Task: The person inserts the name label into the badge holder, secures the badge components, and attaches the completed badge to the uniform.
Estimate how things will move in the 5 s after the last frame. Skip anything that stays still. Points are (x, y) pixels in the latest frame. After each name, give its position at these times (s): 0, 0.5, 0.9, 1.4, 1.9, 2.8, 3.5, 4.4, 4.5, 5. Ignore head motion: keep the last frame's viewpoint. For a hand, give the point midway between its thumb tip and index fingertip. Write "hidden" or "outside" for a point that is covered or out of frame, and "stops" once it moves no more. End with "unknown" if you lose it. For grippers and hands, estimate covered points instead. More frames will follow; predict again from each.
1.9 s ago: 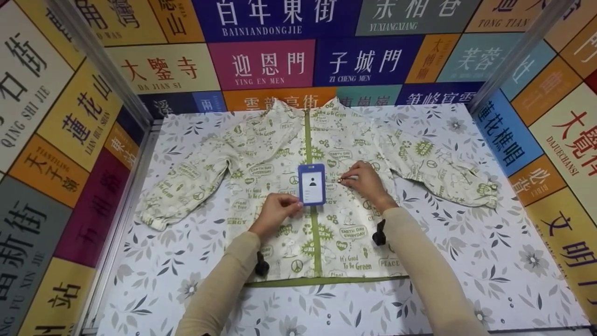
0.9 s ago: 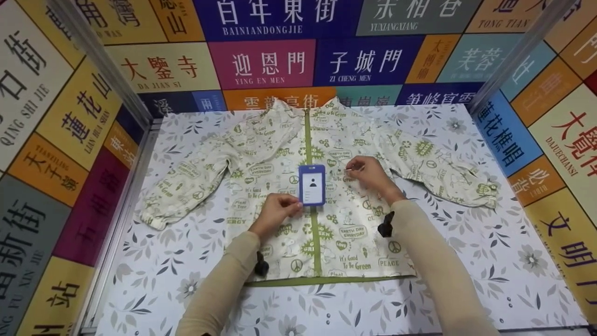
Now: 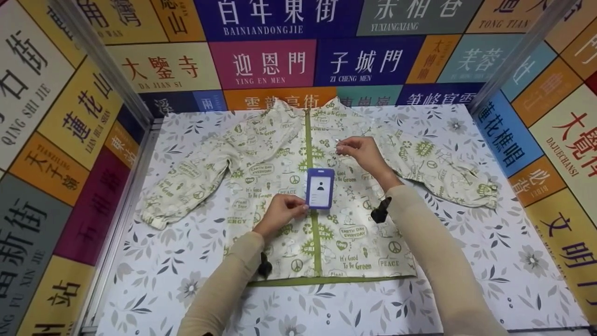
blue badge holder with name card: (320, 189) (322, 189) (323, 190) (323, 191) (321, 189) (318, 185) (313, 187) (309, 188) stops
small metal badge clip with clear strap: (338, 145) (332, 153) (330, 155) (327, 157) (326, 158) (319, 161) (317, 163) (311, 166) stops
left hand: (315, 203) (315, 203) (315, 203) (315, 202) (315, 202) (318, 186) (321, 173) (318, 170) stops
right hand: (343, 143) (336, 145) (333, 148) (330, 149) (328, 148) (321, 153) (320, 154) (316, 155) stops

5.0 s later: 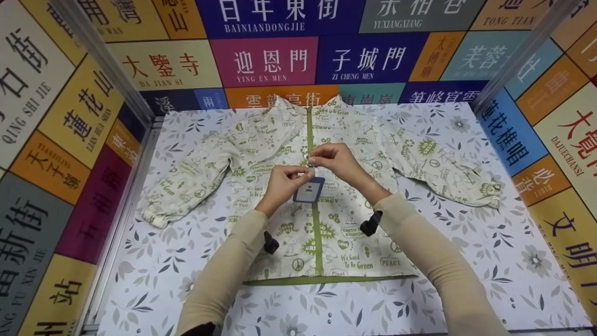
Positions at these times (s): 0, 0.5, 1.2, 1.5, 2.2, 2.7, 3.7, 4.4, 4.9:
blue badge holder with name card: (309, 189) (307, 194) (295, 194) (293, 193) (291, 194) (290, 193) (285, 194) stops
small metal badge clip with clear strap: (312, 165) (305, 168) (294, 167) (292, 167) (291, 168) (291, 167) (280, 166) stops
left hand: (318, 168) (313, 171) (292, 165) (277, 158) (277, 153) stops
right hand: (314, 154) (308, 155) (299, 154) (297, 154) (294, 155) (294, 155) (287, 155) stops

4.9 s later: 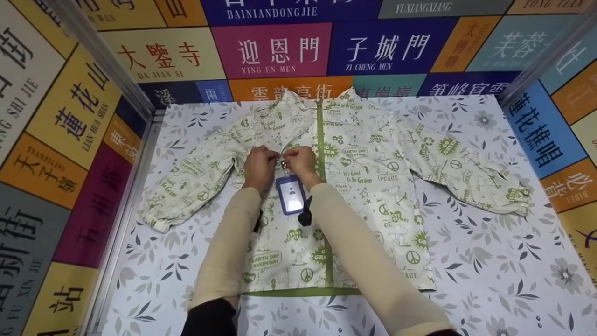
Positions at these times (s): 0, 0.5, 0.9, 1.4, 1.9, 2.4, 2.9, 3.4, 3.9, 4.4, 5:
blue badge holder with name card: (291, 194) (291, 193) (291, 193) (291, 193) (290, 191) (288, 191) (284, 191) (281, 191) (278, 191) stops

